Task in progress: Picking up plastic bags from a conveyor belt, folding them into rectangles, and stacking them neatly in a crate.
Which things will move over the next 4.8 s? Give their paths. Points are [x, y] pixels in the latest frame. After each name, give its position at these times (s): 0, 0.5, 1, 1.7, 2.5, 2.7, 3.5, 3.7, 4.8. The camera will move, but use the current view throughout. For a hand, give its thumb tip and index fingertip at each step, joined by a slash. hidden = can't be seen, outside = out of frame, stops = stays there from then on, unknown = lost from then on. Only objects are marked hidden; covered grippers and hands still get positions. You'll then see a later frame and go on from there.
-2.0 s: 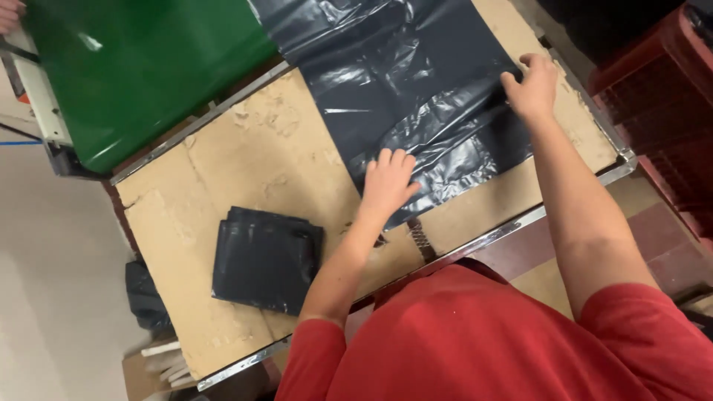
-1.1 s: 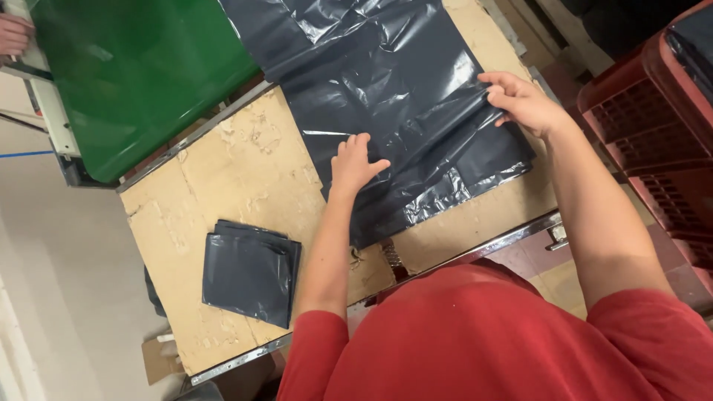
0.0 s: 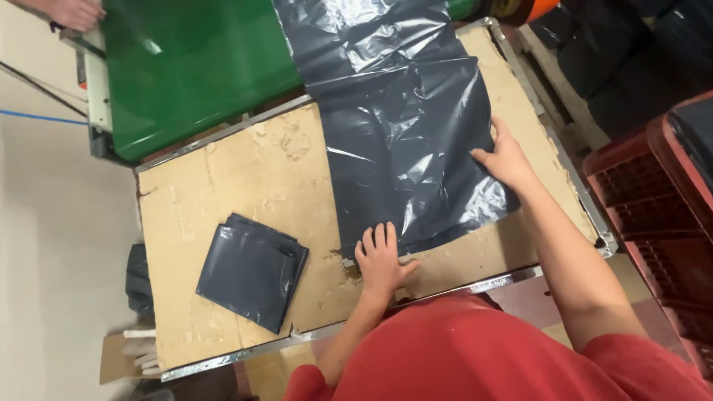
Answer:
black plastic bag: [396, 117] [400, 165] [414, 190] [408, 148] [402, 145] [420, 177] [421, 189] [426, 189] [470, 194]
left hand: [420, 262]/[389, 224] [327, 348]/[327, 328] [261, 216]/[274, 214] [330, 154]/[317, 154] [412, 165]/[406, 148] [332, 156]/[363, 148] [373, 261]/[370, 239] [389, 263]/[386, 263] [425, 180]/[412, 176]
right hand: [469, 151]/[489, 115] [578, 208]/[562, 196] [548, 147]/[548, 149] [462, 80]/[471, 77] [425, 69]/[430, 60] [452, 117]/[453, 102] [458, 248]/[444, 200] [406, 271]/[390, 223] [494, 225]/[500, 227]

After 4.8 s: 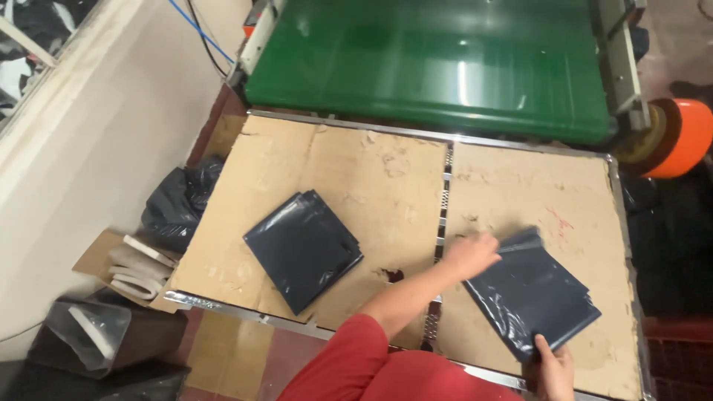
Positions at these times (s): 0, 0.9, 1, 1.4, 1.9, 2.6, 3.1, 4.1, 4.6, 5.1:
black plastic bag: [530, 294] [312, 243] [313, 245] [315, 259] [602, 347] outside hidden hidden hidden hidden
stack of folded black plastic bags: [303, 250] [303, 250] [309, 246] [310, 262] [597, 349] outside hidden hidden hidden hidden
left hand: [501, 259]/[489, 249] [272, 213]/[262, 212] [281, 214]/[269, 210] [319, 235]/[313, 219] [416, 293]/[419, 277] [475, 341]/[473, 337] [424, 321]/[419, 324] [295, 209]/[295, 213] [301, 209]/[297, 215] [302, 208]/[295, 215]
right hand: [539, 334]/[542, 339] [321, 264]/[333, 263] [320, 265]/[334, 264] [318, 257]/[356, 221] outside/[660, 399] outside outside [408, 236]/[436, 222] stops

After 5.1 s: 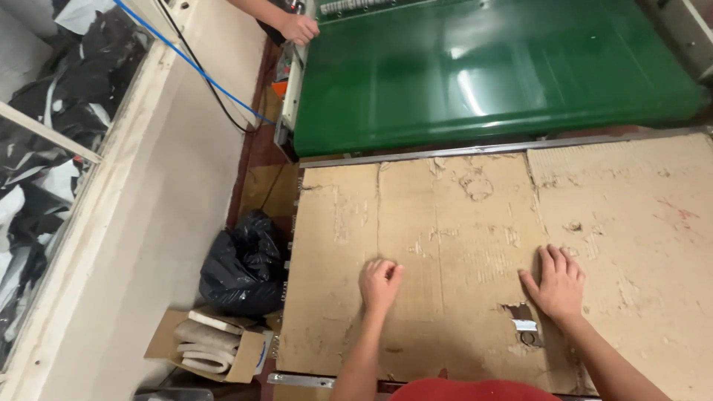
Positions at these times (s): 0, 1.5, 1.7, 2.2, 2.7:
black plastic bag: outside outside [409, 109] [384, 237] [396, 238]
black plastic bag: outside outside [583, 105] [593, 211] [593, 211]
left hand: [399, 266]/[393, 275] [374, 153]/[389, 160] [383, 184]/[387, 182] [350, 390]/[340, 367] [355, 188]/[355, 170]
right hand: [522, 271]/[542, 248] [584, 129]/[560, 145] [575, 173]/[576, 178] [504, 341]/[529, 305] [484, 255]/[483, 253]

